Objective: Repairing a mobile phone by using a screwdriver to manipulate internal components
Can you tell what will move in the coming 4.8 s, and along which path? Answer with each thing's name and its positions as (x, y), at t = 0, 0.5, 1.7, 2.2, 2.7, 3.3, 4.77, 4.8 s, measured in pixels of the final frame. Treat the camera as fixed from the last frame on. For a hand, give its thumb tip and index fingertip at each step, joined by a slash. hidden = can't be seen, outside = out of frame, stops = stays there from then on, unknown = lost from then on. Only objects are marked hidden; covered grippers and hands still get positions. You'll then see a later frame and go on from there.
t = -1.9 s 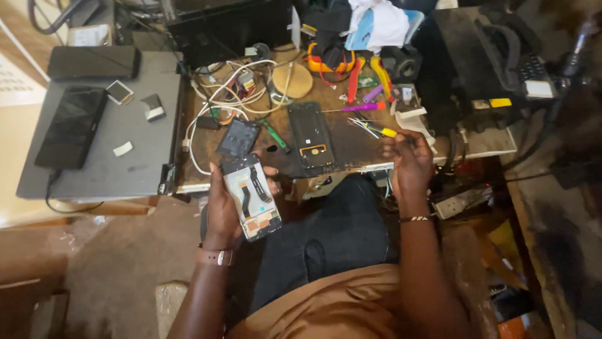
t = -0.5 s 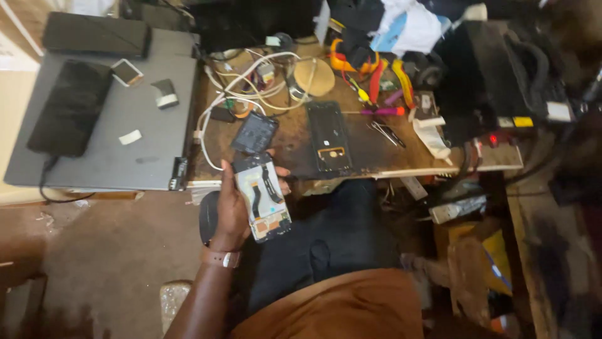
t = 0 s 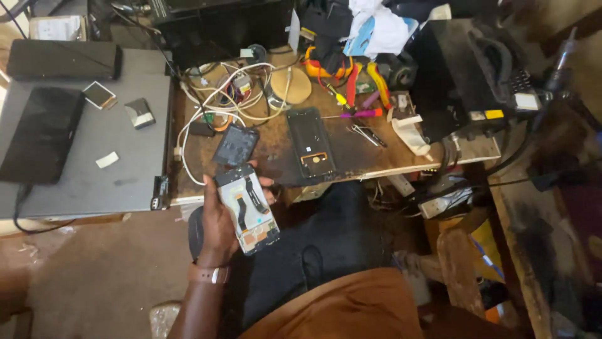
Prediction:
green-handled screwdriver: hidden (408, 129) (343, 124) (331, 164) (289, 176) (283, 176) stops

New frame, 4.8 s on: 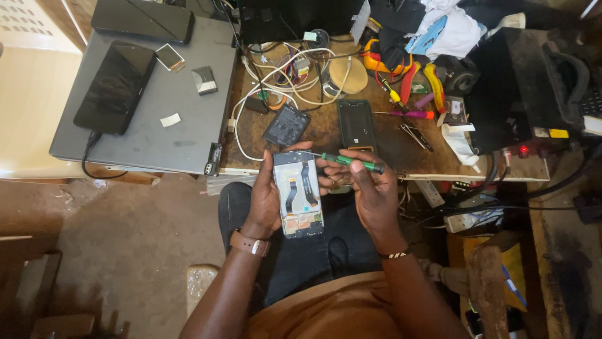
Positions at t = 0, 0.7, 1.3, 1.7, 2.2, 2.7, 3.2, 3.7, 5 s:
green-handled screwdriver: (346, 161) (346, 167) (345, 169) (345, 168) (344, 167) (341, 171) (326, 163) (326, 158) (321, 156)
left hand: (268, 153)/(310, 144) (269, 153)/(311, 142) (269, 154)/(310, 141) (269, 153)/(310, 140) (269, 154)/(311, 140) (299, 162)/(309, 143) (296, 160)/(304, 146) stops
right hand: (356, 162)/(344, 150) (350, 170)/(342, 158) (346, 173)/(340, 163) (346, 172)/(340, 160) (346, 172)/(340, 160) (339, 176)/(337, 166) (332, 158)/(330, 140) (321, 156)/(317, 132) (310, 160)/(311, 131)

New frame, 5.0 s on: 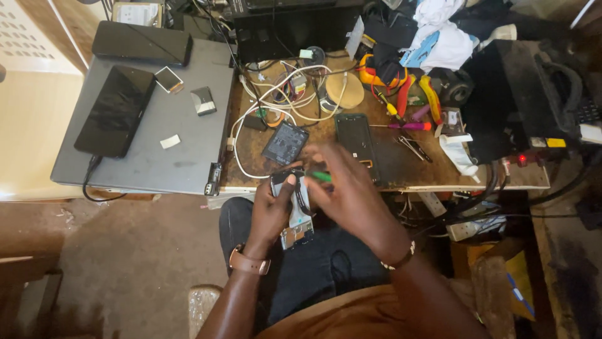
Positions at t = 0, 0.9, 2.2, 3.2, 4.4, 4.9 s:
green-handled screwdriver: (321, 176) (321, 179) (404, 153) (399, 155) (331, 180) (330, 180)
left hand: (295, 176)/(302, 166) (292, 175)/(302, 165) (297, 176)/(304, 160) (297, 176)/(305, 160) (273, 169)/(310, 159) (272, 169)/(310, 159)
right hand: (310, 180)/(310, 151) (308, 180)/(311, 156) (414, 152)/(406, 148) (410, 155)/(401, 150) (326, 179)/(322, 166) (323, 180)/(321, 167)

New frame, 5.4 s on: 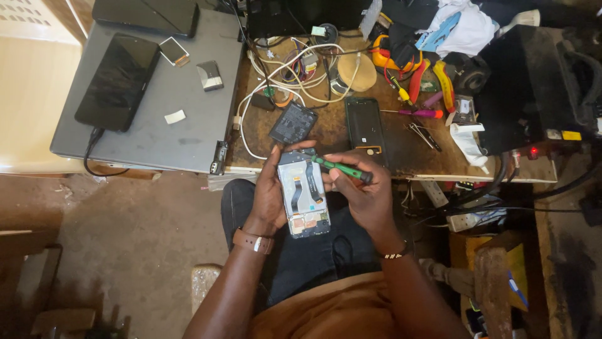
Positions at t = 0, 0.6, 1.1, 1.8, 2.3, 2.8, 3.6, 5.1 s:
green-handled screwdriver: (340, 168) (338, 173) (335, 173) (326, 158) stops
left hand: (281, 150)/(320, 142) (280, 148)/(315, 140) (302, 158)/(308, 140) (304, 161)/(313, 146) (299, 159)/(308, 146) (300, 159)/(309, 146) (300, 160)/(309, 147) (304, 160)/(311, 151)
right hand: (334, 169)/(332, 157) (328, 173)/(327, 161) (322, 170)/(322, 156) (318, 156)/(313, 131) (319, 154)/(315, 134) (317, 162)/(313, 133) (317, 158)/(314, 137) (315, 165)/(311, 142)

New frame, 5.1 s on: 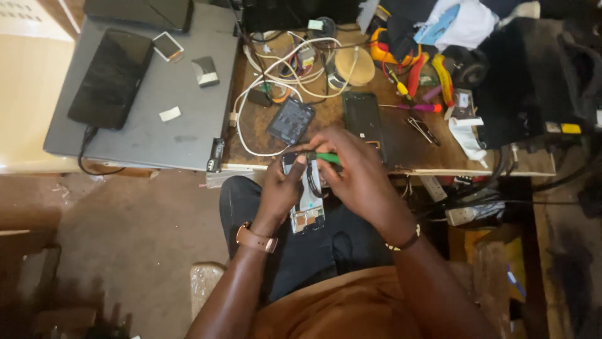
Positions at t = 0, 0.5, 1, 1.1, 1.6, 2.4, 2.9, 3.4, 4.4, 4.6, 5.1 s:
green-handled screwdriver: (327, 157) (362, 154) (414, 134) (413, 135) (410, 135) (358, 161) (357, 161) (358, 161) (345, 160) (345, 158) (338, 155)
left hand: (303, 157)/(310, 147) (302, 156)/(311, 141) (305, 157)/(314, 142) (305, 156)/(313, 142) (303, 155)/(313, 142) (257, 145)/(312, 138) (259, 143)/(313, 138) (259, 143)/(313, 138) (301, 157)/(310, 138) stops
right hand: (314, 162)/(310, 139) (360, 163)/(359, 150) (423, 136)/(417, 128) (420, 137)/(414, 128) (419, 137)/(412, 128) (346, 163)/(347, 149) (346, 162)/(346, 150) (346, 162)/(346, 151) (334, 164)/(343, 160) (334, 150)/(335, 143) (333, 160)/(327, 131)

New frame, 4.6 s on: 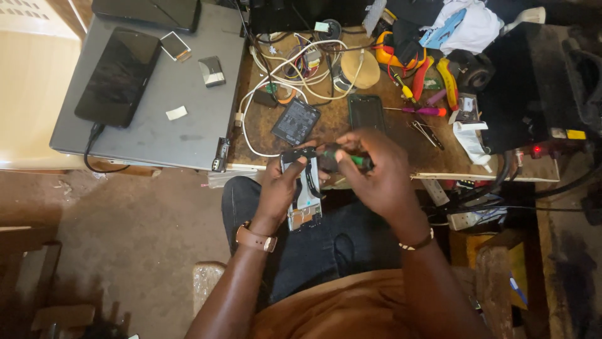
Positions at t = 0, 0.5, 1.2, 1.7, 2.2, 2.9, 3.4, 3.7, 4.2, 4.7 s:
green-handled screwdriver: (351, 159) (343, 156) (339, 154) (341, 155) (337, 156) (340, 155) (337, 153) (341, 153) (345, 150) (420, 140)
right hand: (339, 151)/(341, 144) (339, 161)/(333, 132) (335, 148)/(330, 132) (327, 161)/(326, 134) (328, 161)/(325, 134) (332, 156)/(332, 139) (329, 159)/(325, 136) (329, 158)/(334, 123) (331, 149)/(338, 133) (430, 140)/(422, 134)

